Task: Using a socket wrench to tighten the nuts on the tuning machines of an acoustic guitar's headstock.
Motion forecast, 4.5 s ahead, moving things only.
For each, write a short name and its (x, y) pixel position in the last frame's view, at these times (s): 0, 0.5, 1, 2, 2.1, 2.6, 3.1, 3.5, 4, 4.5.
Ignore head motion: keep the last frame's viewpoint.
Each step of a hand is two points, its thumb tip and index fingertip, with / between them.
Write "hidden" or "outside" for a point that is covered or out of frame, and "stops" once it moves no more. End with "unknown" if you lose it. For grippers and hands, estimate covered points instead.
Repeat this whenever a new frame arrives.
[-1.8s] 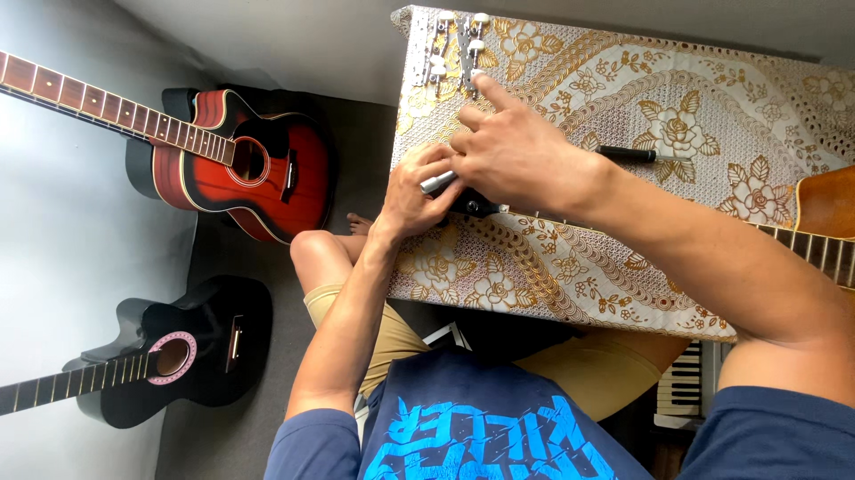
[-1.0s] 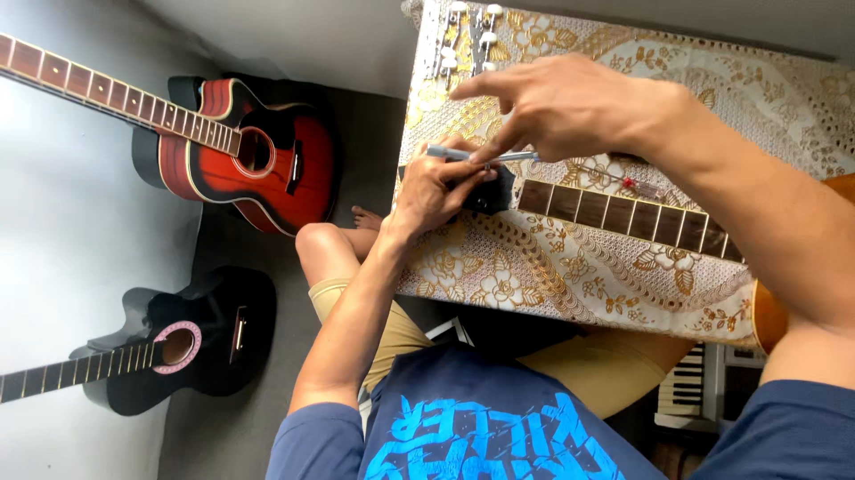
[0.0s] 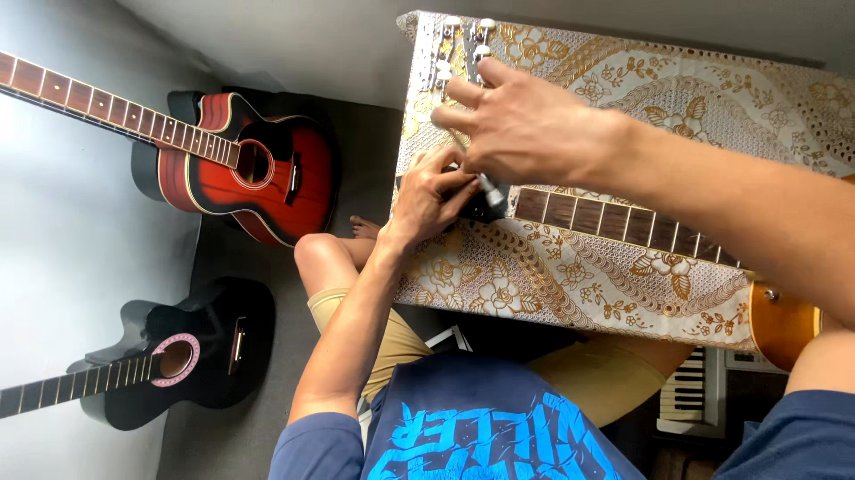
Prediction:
silver Y-shaped socket wrench: (477, 171) (462, 162) (450, 171) (477, 179) (464, 167) (489, 183) (459, 165) (457, 170) (459, 167) (485, 177)
right hand: (478, 178)/(491, 168) (490, 171)/(459, 169) (475, 173)/(440, 169) (481, 177)/(486, 158) (469, 181)/(505, 165) (464, 177)/(499, 163) (456, 176)/(494, 167) (460, 176)/(496, 172) (462, 173)/(498, 168) (464, 162)/(494, 162)

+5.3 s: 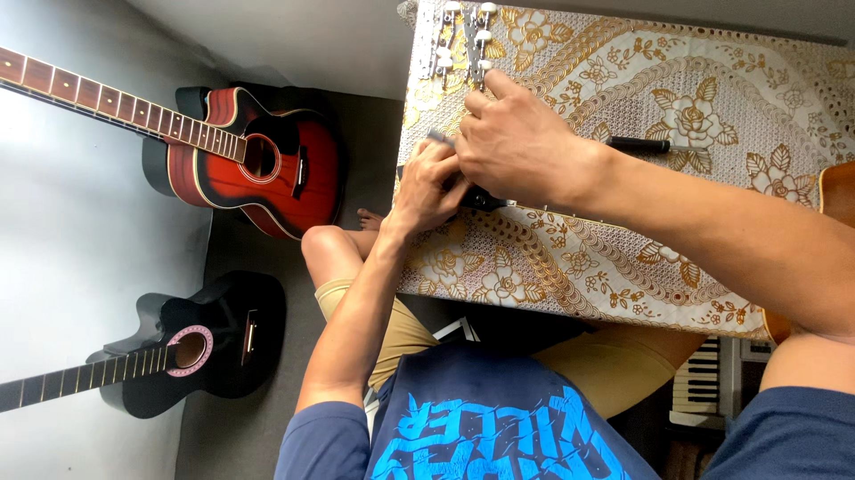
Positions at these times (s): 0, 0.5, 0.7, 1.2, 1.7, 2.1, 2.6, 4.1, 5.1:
silver Y-shaped socket wrench: (462, 152) (486, 169) (480, 165) (459, 161) (459, 141) (470, 149) (475, 163) (467, 163) (464, 161)
right hand: (459, 159)/(491, 156) (471, 158)/(489, 146) (485, 177)/(487, 159) (467, 167)/(481, 157) (458, 181)/(480, 162) (484, 162)/(447, 166) (497, 156)/(492, 153) (473, 158)/(479, 146) (472, 147)/(488, 151)

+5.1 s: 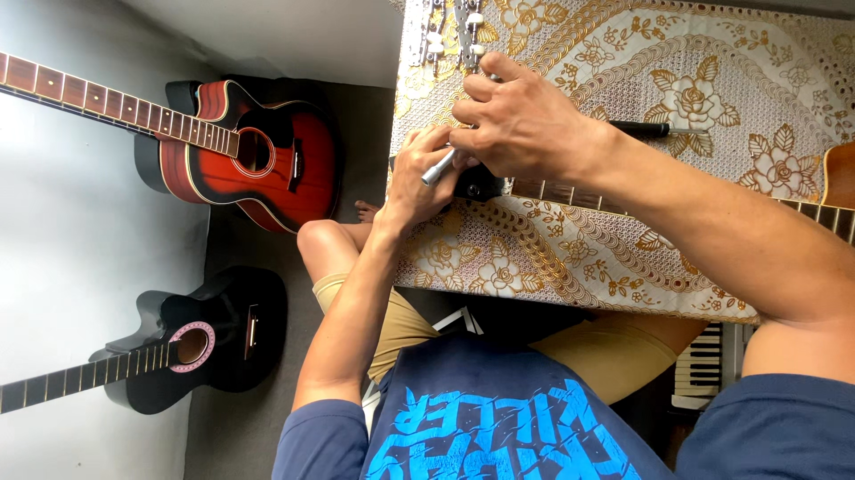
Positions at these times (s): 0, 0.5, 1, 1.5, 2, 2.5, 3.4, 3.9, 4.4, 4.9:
silver Y-shaped socket wrench: (457, 151) (457, 152) (484, 122) (643, 135) (625, 143) (609, 171) (636, 140) (475, 125) (440, 139) (437, 137)
left hand: (466, 157)/(455, 170) (464, 159)/(456, 166) (472, 168)/(466, 152) (469, 159)/(468, 153) (431, 91)/(428, 82) (423, 130)/(422, 128) (432, 145)/(450, 130) (414, 136)/(432, 125) (419, 141)/(431, 135) (450, 160)/(440, 148)
right hand: (464, 136)/(481, 139) (465, 135)/(479, 138) (478, 126)/(487, 127) (629, 126)/(612, 143) (613, 135)/(609, 156) (599, 159)/(605, 184) (629, 135)/(616, 143) (466, 121)/(473, 131) (442, 130)/(441, 135) (436, 144)/(439, 135)

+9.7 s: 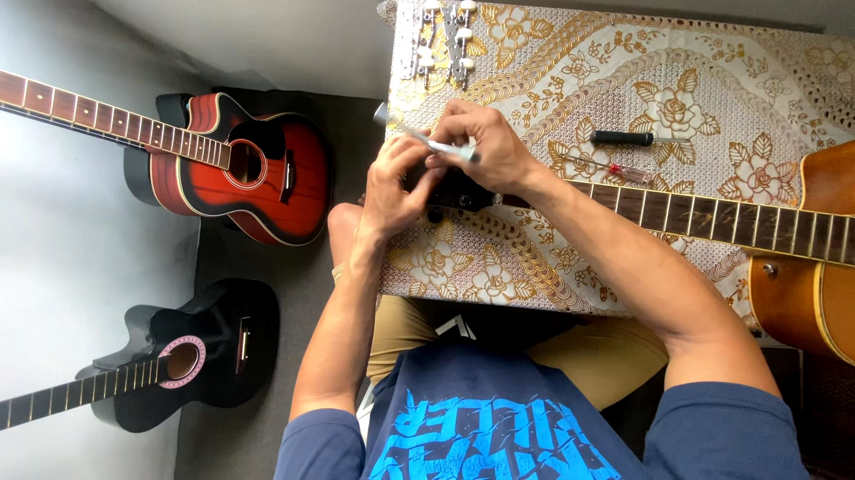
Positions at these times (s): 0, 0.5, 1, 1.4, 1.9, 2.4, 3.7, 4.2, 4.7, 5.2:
silver Y-shaped socket wrench: (427, 141) (425, 149) (422, 153) (428, 149) (431, 145) (424, 151) (430, 154) (435, 162) (427, 164) (426, 147)
left hand: (441, 170)/(438, 159) (443, 169)/(437, 157) (441, 165)/(439, 159) (440, 166)/(441, 160) (439, 169)/(441, 170) (442, 171)/(446, 165) (422, 166)/(426, 167) (436, 172)/(438, 160) (433, 169)/(445, 170) (441, 171)/(444, 170)
right hand: (426, 157)/(434, 156) (428, 160)/(430, 153) (422, 162)/(429, 159) (424, 161)/(429, 158) (425, 156)/(429, 157) (441, 155)/(412, 146) (441, 153)/(429, 153) (435, 173)/(434, 161) (437, 163)/(424, 153) (450, 150)/(411, 144)

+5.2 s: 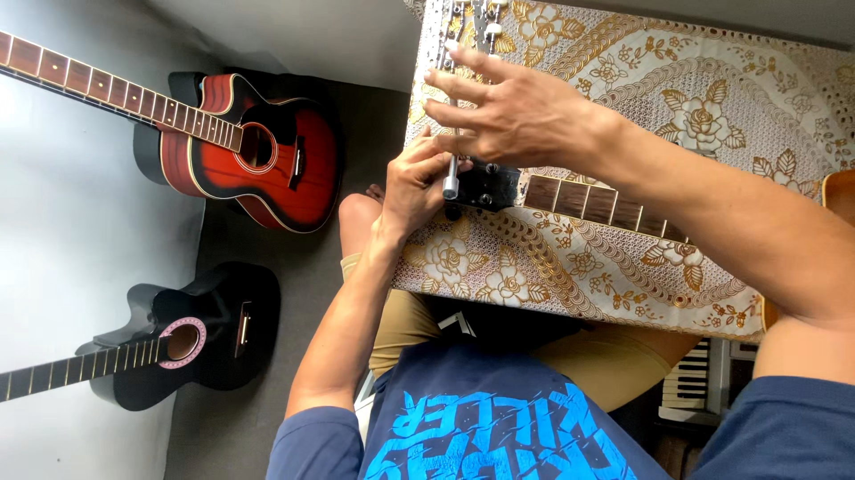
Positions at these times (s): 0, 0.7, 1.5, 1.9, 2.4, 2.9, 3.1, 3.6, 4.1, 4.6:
silver Y-shaped socket wrench: (453, 139) (451, 150) (451, 154) (447, 155) (429, 140) (425, 122) (429, 140) (438, 130) (426, 130) (430, 134)
left hand: (465, 165)/(469, 163) (461, 165)/(469, 159) (453, 158)/(460, 165) (455, 159)/(464, 159) (411, 151)/(433, 135) (419, 152)/(427, 155) (437, 152)/(435, 152) (444, 148)/(449, 142) (445, 153)/(441, 143) (443, 153)/(444, 148)
right hand: (477, 144)/(438, 134) (467, 145)/(433, 150) (469, 141)/(451, 146) (461, 141)/(444, 139) (454, 124)/(398, 133) (448, 134)/(402, 139) (435, 136)/(426, 137) (453, 131)/(445, 122) (435, 144)/(426, 139) (432, 150)/(428, 147)

